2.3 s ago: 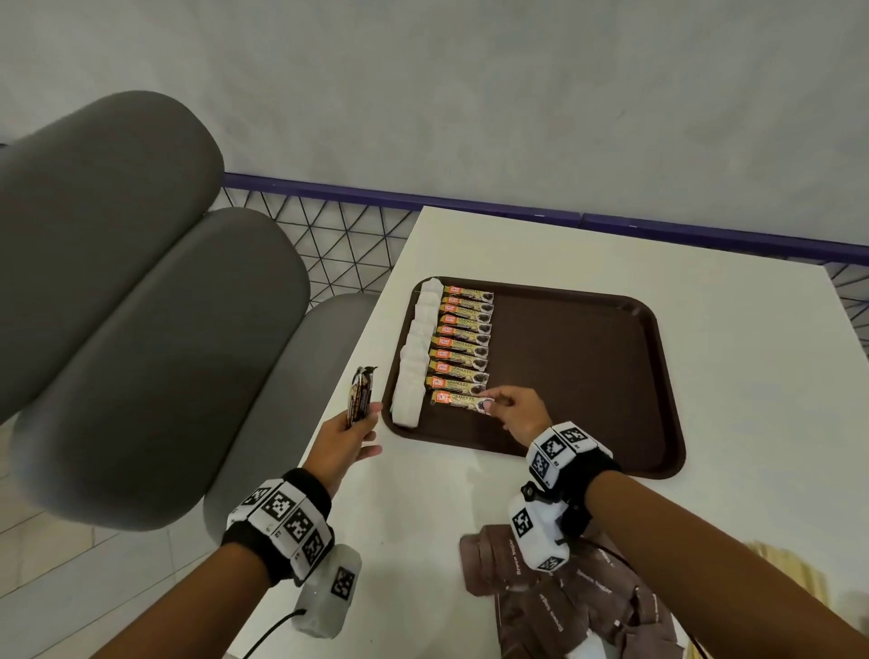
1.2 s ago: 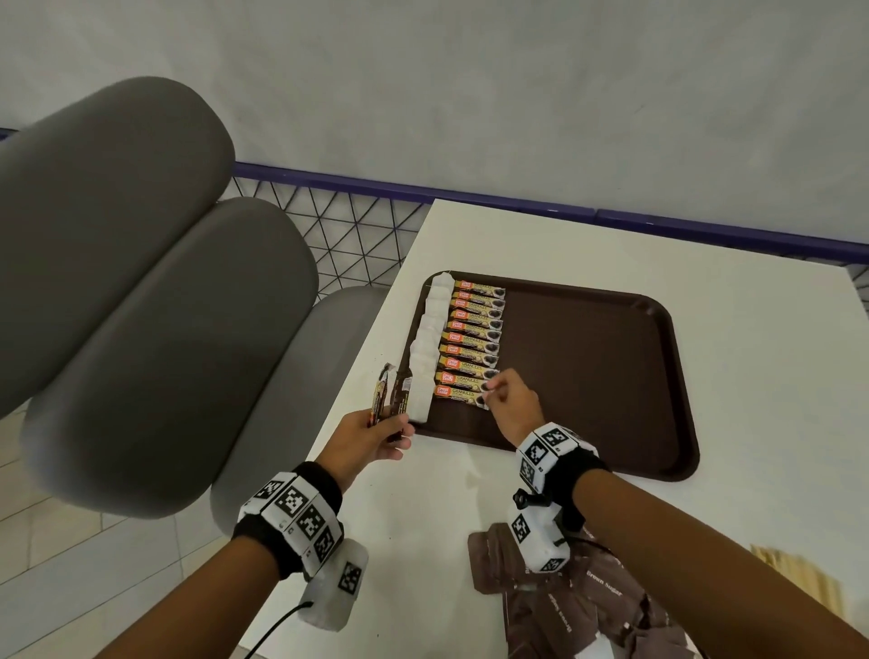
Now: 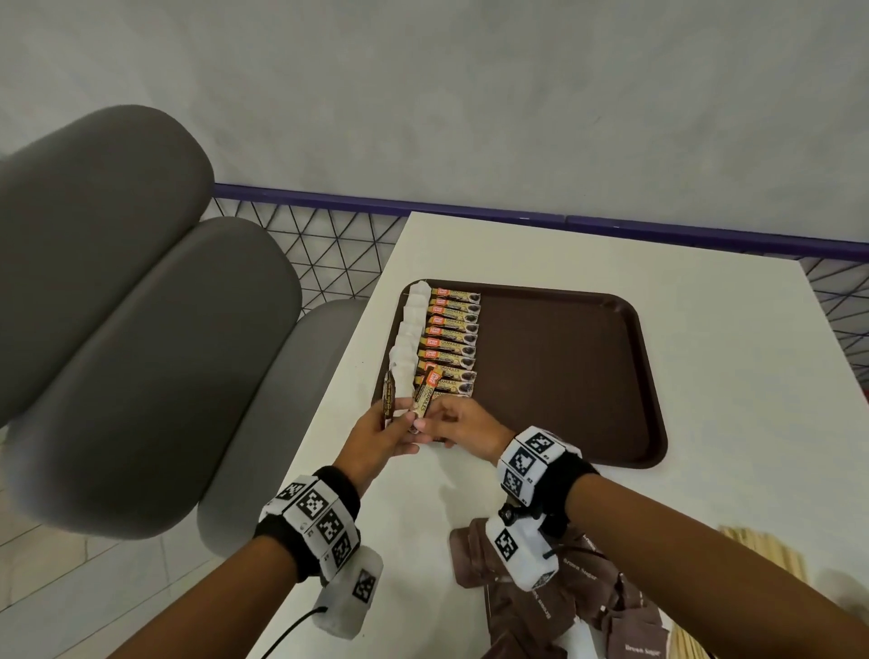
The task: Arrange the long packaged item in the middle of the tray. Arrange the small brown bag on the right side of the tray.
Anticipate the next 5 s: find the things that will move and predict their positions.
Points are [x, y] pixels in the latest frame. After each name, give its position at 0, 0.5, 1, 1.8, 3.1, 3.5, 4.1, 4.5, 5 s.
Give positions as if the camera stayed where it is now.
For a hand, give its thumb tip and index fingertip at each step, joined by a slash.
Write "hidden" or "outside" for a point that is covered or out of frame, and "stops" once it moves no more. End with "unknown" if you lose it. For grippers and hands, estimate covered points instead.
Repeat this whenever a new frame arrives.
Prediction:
yellow coffee stick sachet: [425, 395] [444, 390] [443, 411] stops
yellow coffee stick sachet: [388, 398] [354, 402] [334, 416] [369, 430] [441, 410] [437, 421] [451, 433] stops
bunch of brown sugar packets: [543, 584] [543, 584] [543, 584] [543, 584] [543, 584] [543, 584] [543, 584] [543, 584] [548, 554]
left hand: [412, 409]/[415, 402] [386, 413]/[387, 411] [360, 412]/[365, 429] [378, 437]/[386, 430] [385, 414]/[383, 401] [378, 431]/[376, 421] [398, 469]/[405, 459] [448, 553]/[453, 512] [480, 561]/[482, 510]
right hand: [414, 420]/[422, 420] [468, 391]/[463, 386] [469, 411]/[471, 401] [468, 402]/[476, 396] [469, 401]/[465, 406] [465, 414]/[465, 417] [486, 411]/[489, 414] [581, 499]/[579, 469] [555, 533]/[552, 484]

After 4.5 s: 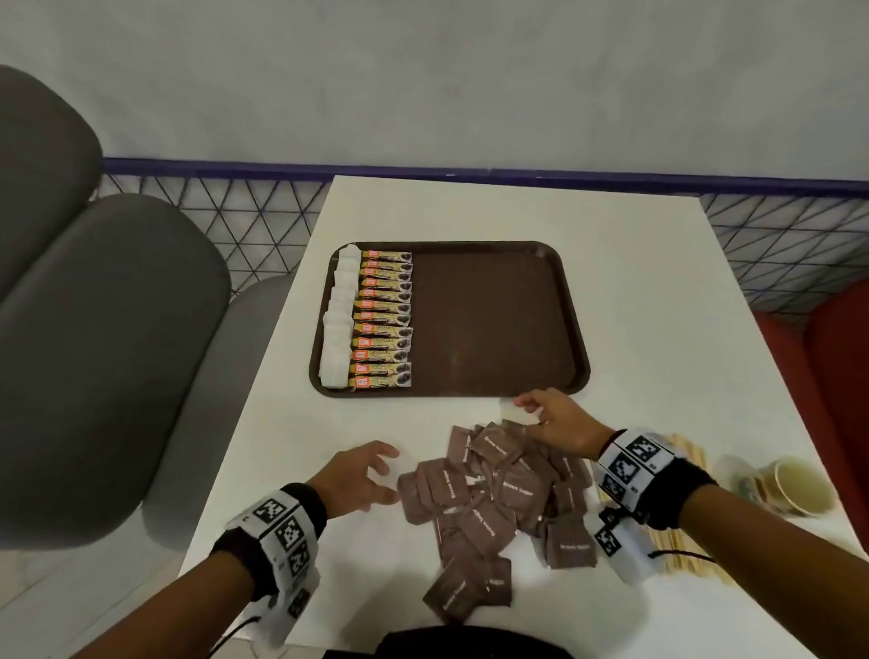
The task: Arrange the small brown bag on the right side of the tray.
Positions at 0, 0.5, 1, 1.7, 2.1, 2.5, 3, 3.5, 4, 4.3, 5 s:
bunch of brown sugar packets: [486, 482] [483, 476] [459, 464] [456, 425] [439, 417] [441, 420] [431, 412] [428, 410] [404, 405] [373, 396] [309, 348]
brown sugar packet: hidden hidden hidden hidden hidden hidden hidden [437, 412] [453, 380] [468, 346] [434, 259]
left hand: [398, 497]/[400, 460] [430, 499]/[428, 455] [437, 498]/[431, 445] [412, 405]/[407, 396] [462, 401]/[476, 412] [447, 426]/[462, 416] [442, 422]/[452, 410] [439, 401]/[452, 398] [415, 411]/[424, 396] [392, 408]/[400, 398] [333, 390]/[337, 369]
right hand: [516, 429]/[515, 404] [497, 463]/[492, 421] [446, 502]/[451, 413] [453, 448]/[451, 404] [428, 451]/[411, 392] [431, 447]/[428, 357] [462, 401]/[448, 369] [437, 418]/[443, 392] [461, 391]/[457, 383] [475, 351]/[480, 346] [443, 256]/[447, 256]

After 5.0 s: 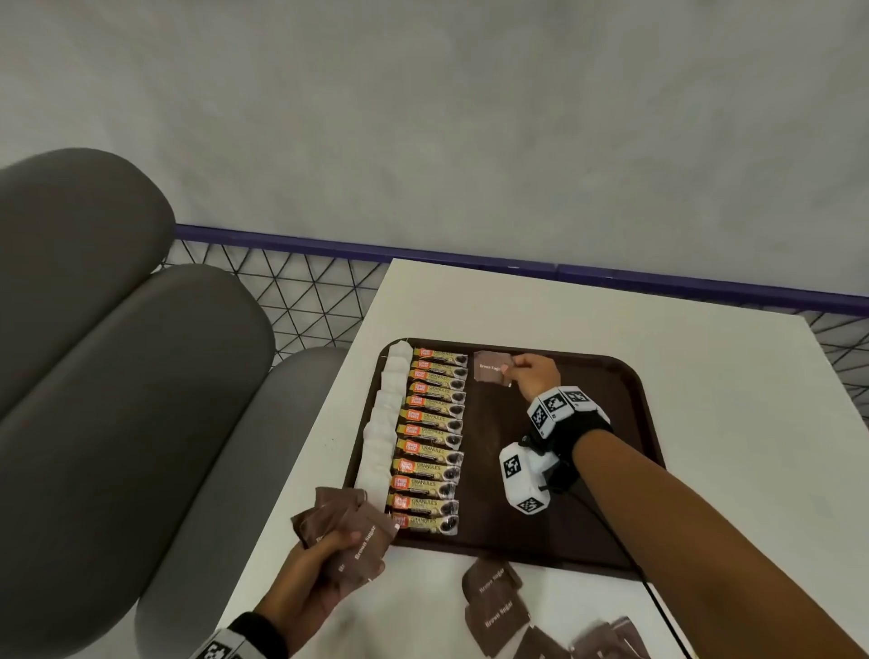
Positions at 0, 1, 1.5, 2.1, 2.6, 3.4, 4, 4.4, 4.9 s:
bunch of brown sugar packets: [345, 534] [338, 518] [338, 521] [366, 505] [394, 516] [376, 521] [358, 501] [358, 494] [370, 479]
brown sugar packet: hidden hidden hidden [395, 507] [433, 517] [521, 404] [500, 366] stops
left hand: [364, 539]/[371, 505] [365, 543]/[363, 507] [365, 537]/[363, 509] [392, 511]/[391, 479] [413, 509]/[422, 485] [398, 511]/[405, 490] [384, 518]/[386, 485] [387, 504]/[383, 476] [393, 483]/[391, 449]
right hand: [503, 368]/[507, 366] [509, 356]/[513, 356] [512, 359]/[517, 364] [482, 391]/[486, 385] [447, 511]/[442, 498] [528, 415]/[532, 413] [504, 369]/[509, 371] [504, 371]/[513, 372] [506, 393]/[515, 390]

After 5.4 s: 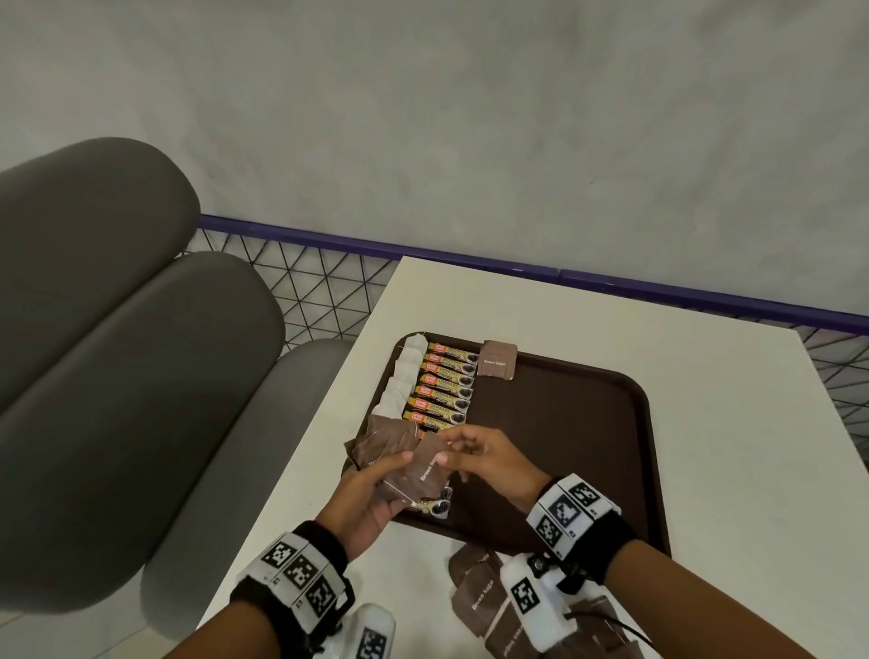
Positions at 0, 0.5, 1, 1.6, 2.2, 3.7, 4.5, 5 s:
bunch of brown sugar packets: [392, 458] [374, 459] [367, 449] [362, 449] [387, 448] [360, 448] [383, 447] [368, 450]
brown sugar packet: [429, 466] [518, 396] [497, 370] [495, 369] stops
brown sugar packet: hidden hidden hidden hidden [420, 450] [494, 377] stops
brown sugar packet: hidden hidden hidden hidden hidden [383, 447] [419, 447] [476, 397]
left hand: [413, 456]/[422, 434] [393, 459]/[397, 439] [383, 460]/[390, 432] [374, 460]/[381, 436] [405, 451]/[403, 427] [375, 455]/[379, 433] [408, 452]/[407, 428] [387, 447]/[391, 428]
right hand: [437, 457]/[432, 441] [522, 402]/[524, 395] [507, 377]/[510, 373] [503, 371]/[516, 373] [438, 410]/[439, 411] [499, 382]/[510, 380] [423, 436]/[422, 418] [480, 398]/[484, 395]

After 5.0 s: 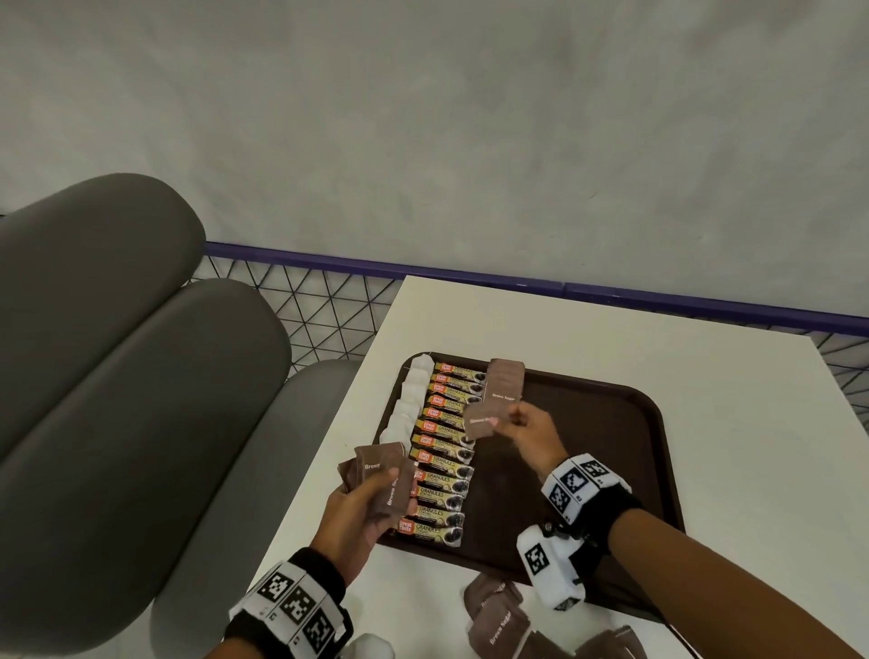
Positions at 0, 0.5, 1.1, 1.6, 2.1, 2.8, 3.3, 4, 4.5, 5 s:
bunch of brown sugar packets: [377, 478] [368, 471] [370, 475] [387, 481] [375, 478] [373, 469] [379, 470] [390, 491] [380, 485] [378, 475]
brown sugar packet: [485, 419] [503, 404] stops
brown sugar packet: hidden hidden [391, 478] [414, 483] [492, 412] [499, 413] stops
brown sugar packet: hidden hidden hidden hidden hidden hidden [399, 458] [425, 468] [501, 428] [498, 425]
left hand: [396, 475]/[400, 455] [386, 472]/[391, 449] [389, 469]/[389, 450] [412, 475]/[406, 454] [392, 472]/[396, 458] [389, 467]/[394, 449] [397, 466]/[399, 451] [417, 484]/[417, 470] [391, 481]/[400, 468] [392, 472]/[397, 457]
right hand: [490, 420]/[493, 416] [509, 406]/[513, 410] [508, 404]/[529, 399] [424, 469]/[418, 454] [503, 423]/[503, 420] [505, 420]/[516, 422] [511, 415]/[527, 411] [442, 465]/[441, 463] [515, 429]/[519, 429] [512, 428]/[519, 432]

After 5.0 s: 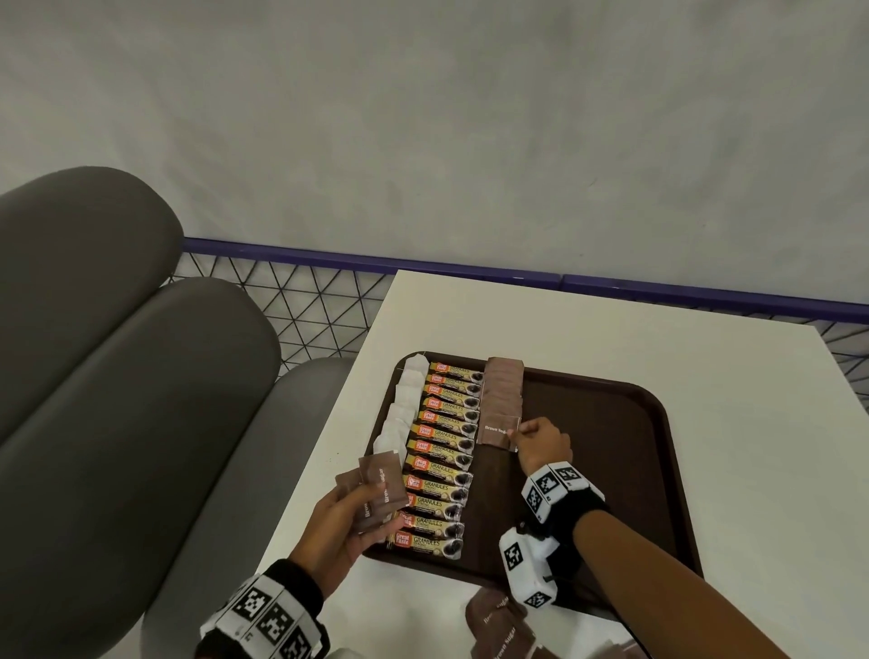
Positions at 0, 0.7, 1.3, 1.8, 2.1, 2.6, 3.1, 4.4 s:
bunch of brown sugar packets: [372, 489] [395, 498] [378, 498] [379, 486] [380, 486] [380, 493] [375, 516] [381, 496]
brown sugar packet: [384, 480] [418, 489] [440, 470] [499, 445] [496, 441] stops
brown sugar packet: hidden hidden hidden hidden [385, 474] [392, 482] [414, 507] [494, 457]
left hand: [386, 486]/[391, 469] [416, 494]/[411, 475] [403, 489]/[404, 475] [387, 480]/[392, 464] [388, 481]/[393, 467] [391, 487]/[392, 471] [406, 509]/[405, 494] [395, 485]/[385, 456]
right hand: [512, 431]/[519, 436] [453, 446]/[452, 424] [453, 473]/[449, 466] [505, 452]/[513, 452] [505, 442]/[512, 446] [482, 437]/[492, 422] [423, 492]/[424, 483] [509, 452]/[526, 448]

